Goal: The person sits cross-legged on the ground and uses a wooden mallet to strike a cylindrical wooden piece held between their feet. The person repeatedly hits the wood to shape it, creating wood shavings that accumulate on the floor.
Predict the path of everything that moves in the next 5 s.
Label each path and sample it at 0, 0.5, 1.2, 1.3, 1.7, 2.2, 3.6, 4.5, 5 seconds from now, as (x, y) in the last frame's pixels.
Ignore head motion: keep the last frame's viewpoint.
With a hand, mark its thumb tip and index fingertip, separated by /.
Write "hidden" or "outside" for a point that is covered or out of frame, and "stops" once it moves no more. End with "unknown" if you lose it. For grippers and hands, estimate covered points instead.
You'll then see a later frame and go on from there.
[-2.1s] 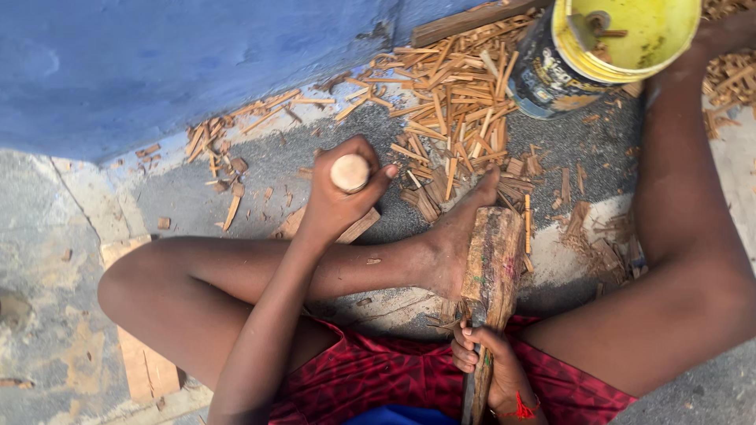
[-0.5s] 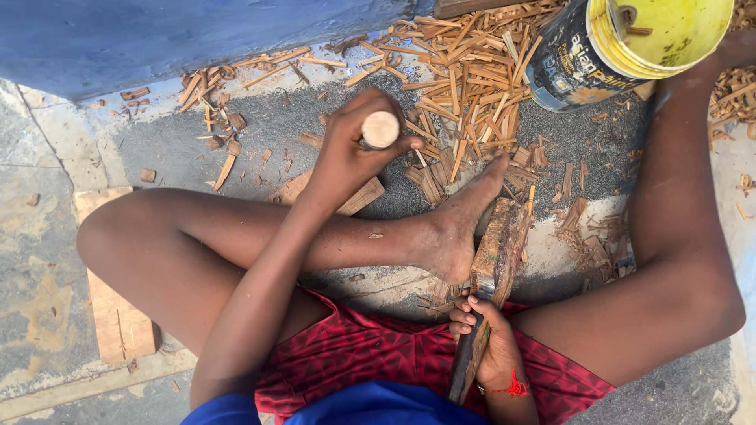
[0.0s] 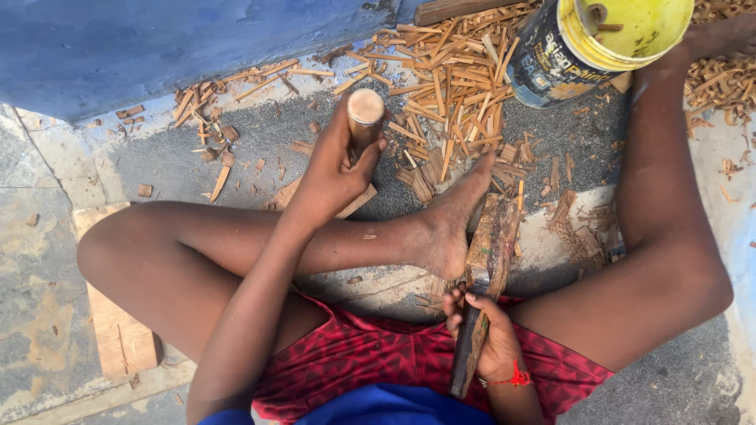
wooden mallet bunched with a dark-handled tool: (489, 266) (491, 269) (427, 169) (416, 172) (422, 171) outside (389, 137) (473, 192) (485, 211)
chisel with round wooden handle: (364, 128) (360, 128) hidden hidden hidden (367, 96) hidden (355, 98) (346, 111)
left hand: (384, 145)/(380, 107) (375, 148)/(375, 116) (373, 120)/(379, 64) (372, 122)/(381, 63) (380, 124)/(384, 82) (383, 126)/(384, 98) (373, 101)/(385, 45) (385, 115)/(376, 89) (372, 123)/(373, 114)
right hand: (470, 297)/(462, 292) (475, 294)/(470, 294) (416, 302)/(401, 249) (407, 314)/(393, 262) (437, 258)/(443, 218) (660, 189)/(669, 178) (393, 240)/(400, 208) (444, 287)/(445, 276) (450, 275)/(454, 278)

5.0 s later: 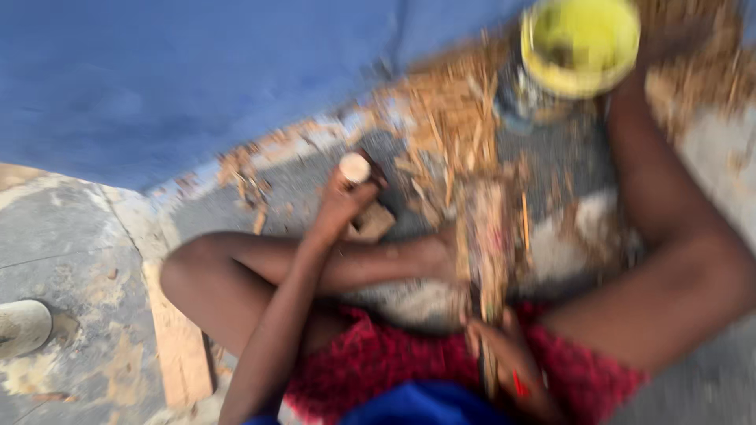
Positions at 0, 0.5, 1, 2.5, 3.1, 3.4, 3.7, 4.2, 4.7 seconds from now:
wooden mallet bunched with a dark-handled tool: (489, 254) (480, 271) (491, 279) (548, 297) (541, 222) (424, 221) outside (532, 259) (381, 243)
chisel with round wooden handle: (356, 177) (321, 226) (329, 91) (379, 191) (365, 185) (381, 182) (374, 172) (332, 164) (354, 171)
left hand: (377, 184)/(377, 178) (346, 215)/(336, 229) (376, 110)/(364, 90) (409, 177)/(391, 188) (391, 177)/(377, 194) (405, 175)/(389, 164) (400, 173)/(393, 169) (358, 164)/(357, 166) (389, 193)/(390, 190)
right hand: (465, 317)/(470, 321) (459, 329)/(465, 331) (460, 336)/(466, 336) (503, 361)/(508, 350) (498, 310)/(509, 293) (433, 327)/(439, 302) (598, 333)/(608, 301) (502, 359)/(496, 348) (386, 323)/(397, 305)

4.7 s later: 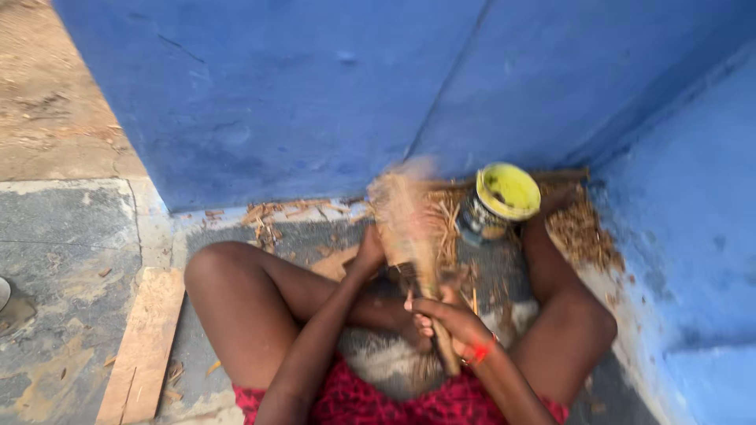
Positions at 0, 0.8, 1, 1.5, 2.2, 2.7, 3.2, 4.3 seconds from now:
wooden mallet bunched with a dark-handled tool: (413, 242) (464, 280) (499, 301) (510, 324) (499, 338) (516, 331) (519, 346) (496, 314)
chisel with round wooden handle: (374, 222) (397, 233) (396, 239) (403, 252) (396, 266) (391, 266) (387, 266) (405, 220)
left hand: (402, 235)/(402, 234) (414, 234)/(409, 234) (416, 244)/(408, 245) (422, 260)/(413, 253) (481, 236)/(502, 267) (487, 227)/(494, 250) (501, 272)/(484, 251) (430, 224)/(428, 215)
right hand: (410, 294)/(416, 287) (452, 340)/(455, 335) (477, 354)/(476, 353) (484, 362)/(484, 361) (474, 373)/(478, 371) (489, 364)/(492, 362) (488, 388)/(492, 385) (477, 344)/(476, 347)

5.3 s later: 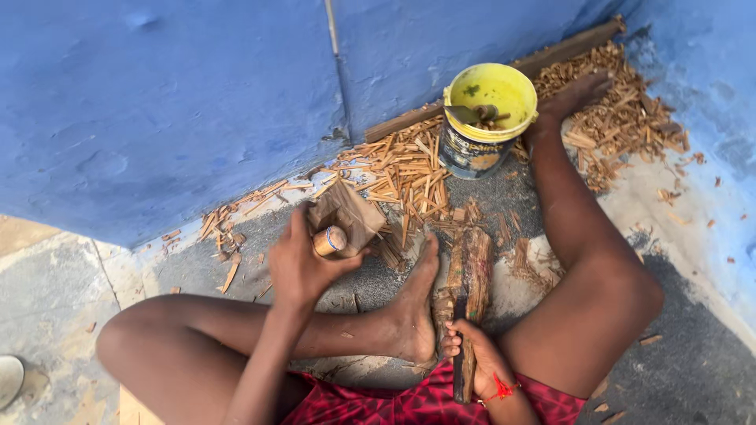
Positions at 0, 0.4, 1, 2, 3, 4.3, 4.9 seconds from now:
wooden mallet bunched with a dark-handled tool: (465, 295) (471, 297) (478, 297) (475, 292) (473, 290) (526, 211) (379, 144)
chisel with round wooden handle: (327, 242) (308, 260) (227, 300) (218, 198) (265, 165) (290, 160) (294, 141)
wooden block with a square mortise: (346, 221) (320, 234) (318, 255) stops
left hand: (366, 256)/(310, 205) (355, 259)/(283, 230) (275, 287)/(229, 238) (264, 198)/(227, 154) (297, 161)/(261, 128) (326, 159)/(329, 157) (331, 142)/(323, 156)
right hand: (454, 326)/(449, 326) (455, 327)/(452, 328) (459, 329)/(457, 331) (454, 325)/(452, 325) (451, 322)/(449, 322) (498, 305)/(501, 276) (426, 259)/(434, 204)

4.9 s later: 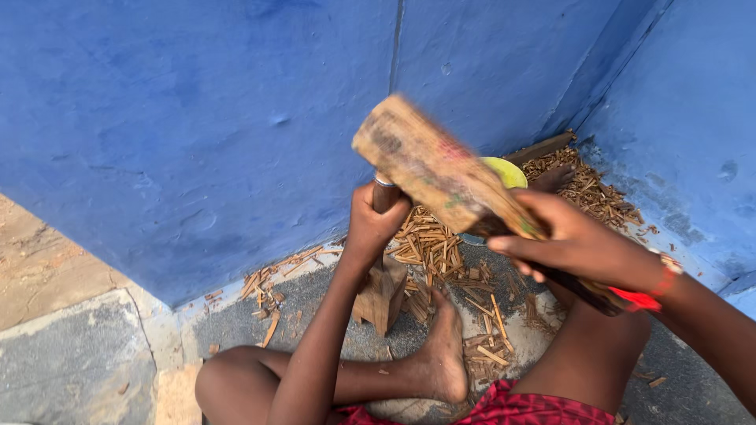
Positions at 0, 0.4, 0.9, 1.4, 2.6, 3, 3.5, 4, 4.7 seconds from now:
wooden mallet bunched with a dark-handled tool: (455, 187) (512, 131) (517, 122) (611, 95) hidden (581, 120) (543, 147) (481, 179) (576, 143)
chisel with round wooden handle: (384, 198) (386, 199) (393, 197) (397, 193) (400, 195) (400, 196) (392, 198) (385, 199) (385, 196)
left hand: (408, 199)/(402, 208) (409, 200)/(402, 209) (418, 197)/(408, 207) (421, 191)/(411, 203) (422, 195)/(413, 201) (420, 199)/(416, 200) (414, 198)/(407, 204) (409, 196)/(403, 201) (407, 197)/(402, 203)
right hand: (492, 248)/(487, 226) (506, 201)/(511, 170) (530, 190)/(521, 137) (569, 213)/(559, 162) (544, 221)/(532, 181) (576, 223)/(568, 190) (568, 238)/(561, 203) (543, 267)/(538, 230) (584, 259)/(584, 230)

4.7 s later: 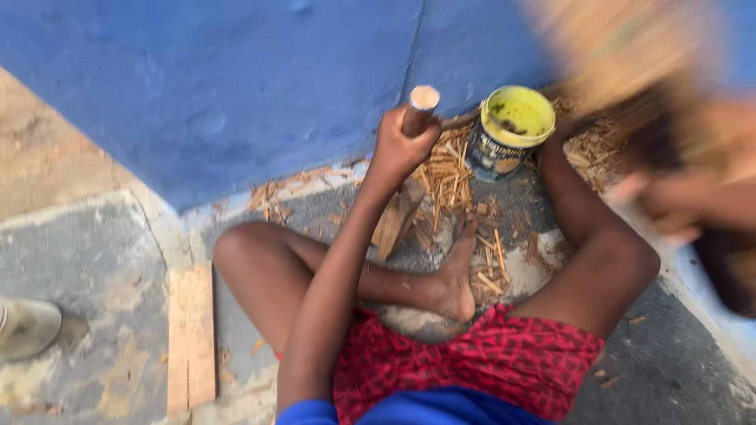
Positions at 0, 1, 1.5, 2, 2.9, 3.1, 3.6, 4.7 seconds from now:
wooden mallet bunched with a dark-handled tool: (632, 77) (505, 144) (649, 67) (511, 232) (487, 292) (483, 292) (504, 293) (483, 294)
chisel with round wooden handle: (416, 119) (417, 133) (419, 132) (435, 131) (438, 187) (436, 203) (442, 172) (438, 191)
wooden block with a square mortise: (398, 218) (398, 218) (398, 218) (393, 228) (376, 239) (387, 253) (395, 247) (379, 246)
left hand: (440, 122)/(432, 129) (436, 141)/(433, 146) (439, 141)/(431, 146) (451, 140)/(441, 145) (460, 193)/(452, 191) (465, 192)/(457, 185) (457, 174)/(451, 163) (455, 195)/(443, 201)
right hand: (614, 199)/(617, 172) (536, 247)/(535, 214) (544, 222)/(538, 182) (503, 306)/(509, 281) (474, 347)/(477, 333) (468, 349)/(474, 335) (489, 351)/(494, 340) (474, 352)/(478, 342)

